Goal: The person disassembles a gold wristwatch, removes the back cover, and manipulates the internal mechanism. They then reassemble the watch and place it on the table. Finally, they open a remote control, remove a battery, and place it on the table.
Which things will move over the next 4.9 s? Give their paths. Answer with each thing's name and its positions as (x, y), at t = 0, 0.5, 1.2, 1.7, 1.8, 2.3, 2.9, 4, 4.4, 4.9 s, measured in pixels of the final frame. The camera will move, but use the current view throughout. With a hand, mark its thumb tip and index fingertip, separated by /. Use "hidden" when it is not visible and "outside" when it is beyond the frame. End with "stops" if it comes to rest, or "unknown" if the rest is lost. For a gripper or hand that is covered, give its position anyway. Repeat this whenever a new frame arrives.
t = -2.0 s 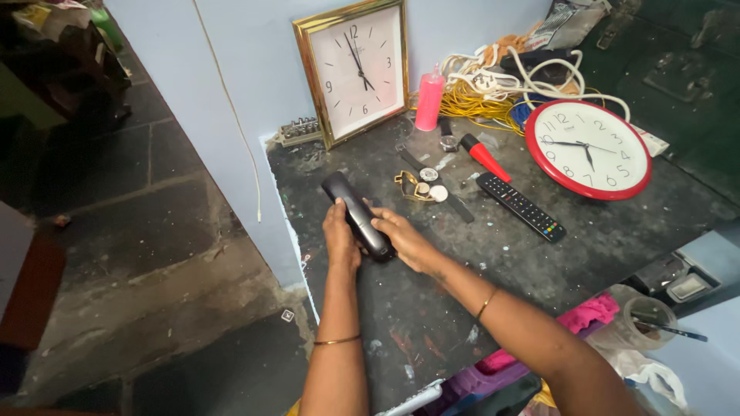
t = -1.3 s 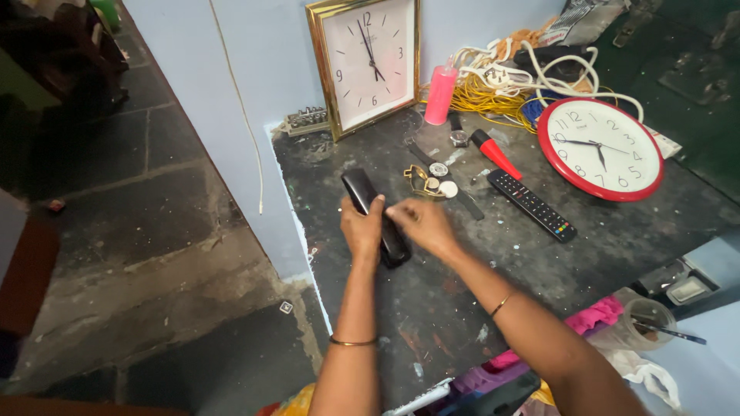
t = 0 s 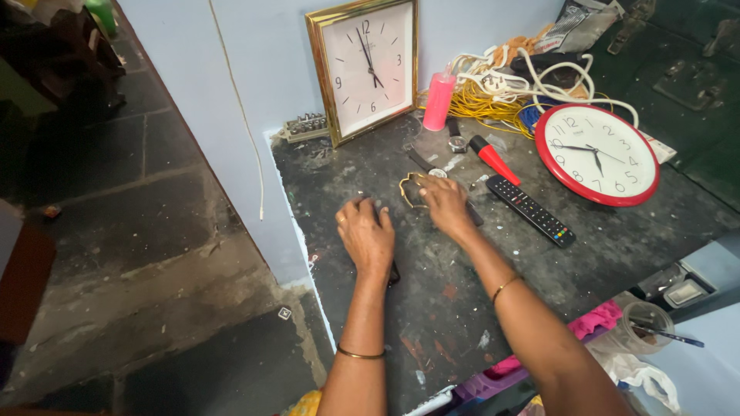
gold wristwatch with metal band: (412, 190) (416, 208) (412, 206) (403, 208) (402, 210) (393, 216) (388, 216) (391, 221) (396, 226) (395, 227)
small round watch mechanism: (433, 189) (433, 189) (433, 189) (433, 189) (433, 189) (433, 189) (433, 189) (414, 196) stops
left hand: (385, 210)/(372, 201) (386, 207)/(385, 193) (417, 218)/(398, 193) (380, 200)/(372, 184) (386, 203)/(369, 181) (396, 201)/(394, 189) (371, 194)/(390, 192) (385, 196)/(400, 199) (405, 205)/(404, 201) (405, 205)/(404, 203)
right hand: (422, 192)/(417, 180) (421, 195)/(410, 190) (420, 196)/(412, 184) (422, 204)/(413, 197) (414, 210)/(412, 197) (408, 216)/(410, 194) (453, 182)/(452, 174) (427, 197)/(418, 187) stops

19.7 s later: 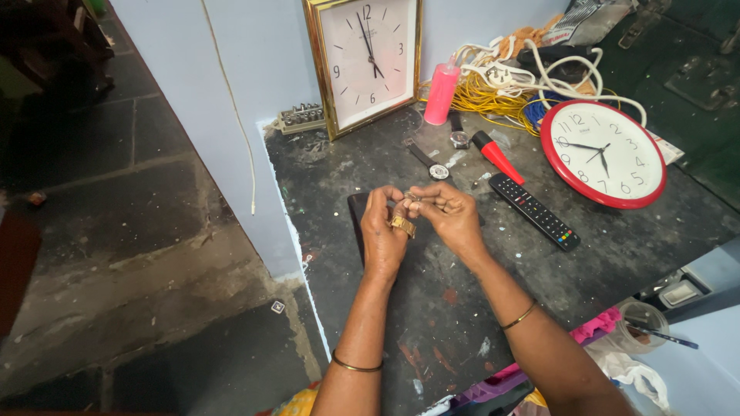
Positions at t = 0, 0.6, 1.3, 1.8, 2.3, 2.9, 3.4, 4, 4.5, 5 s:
right hand: (416, 204)/(413, 191) (419, 203)/(416, 190) (419, 202)/(418, 186) (420, 201)/(418, 187) (417, 203)/(417, 190) (417, 205)/(413, 192) (417, 202)/(415, 185) (492, 179)/(491, 178) (478, 196)/(476, 196) (467, 194)/(473, 184)

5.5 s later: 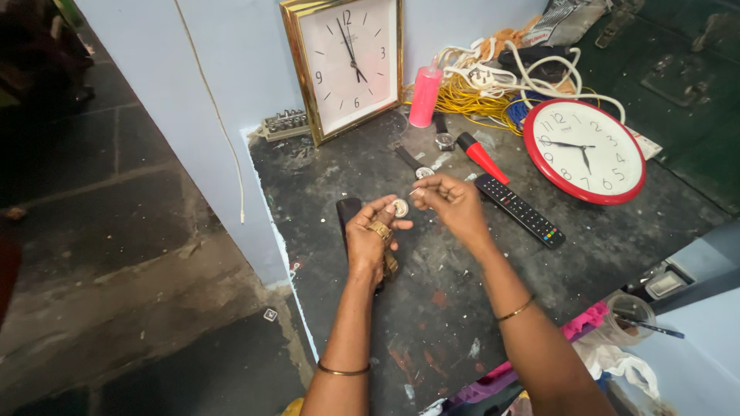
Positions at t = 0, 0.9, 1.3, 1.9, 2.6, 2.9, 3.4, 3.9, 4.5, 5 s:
right hand: (423, 192)/(416, 185) (414, 203)/(411, 199) stops

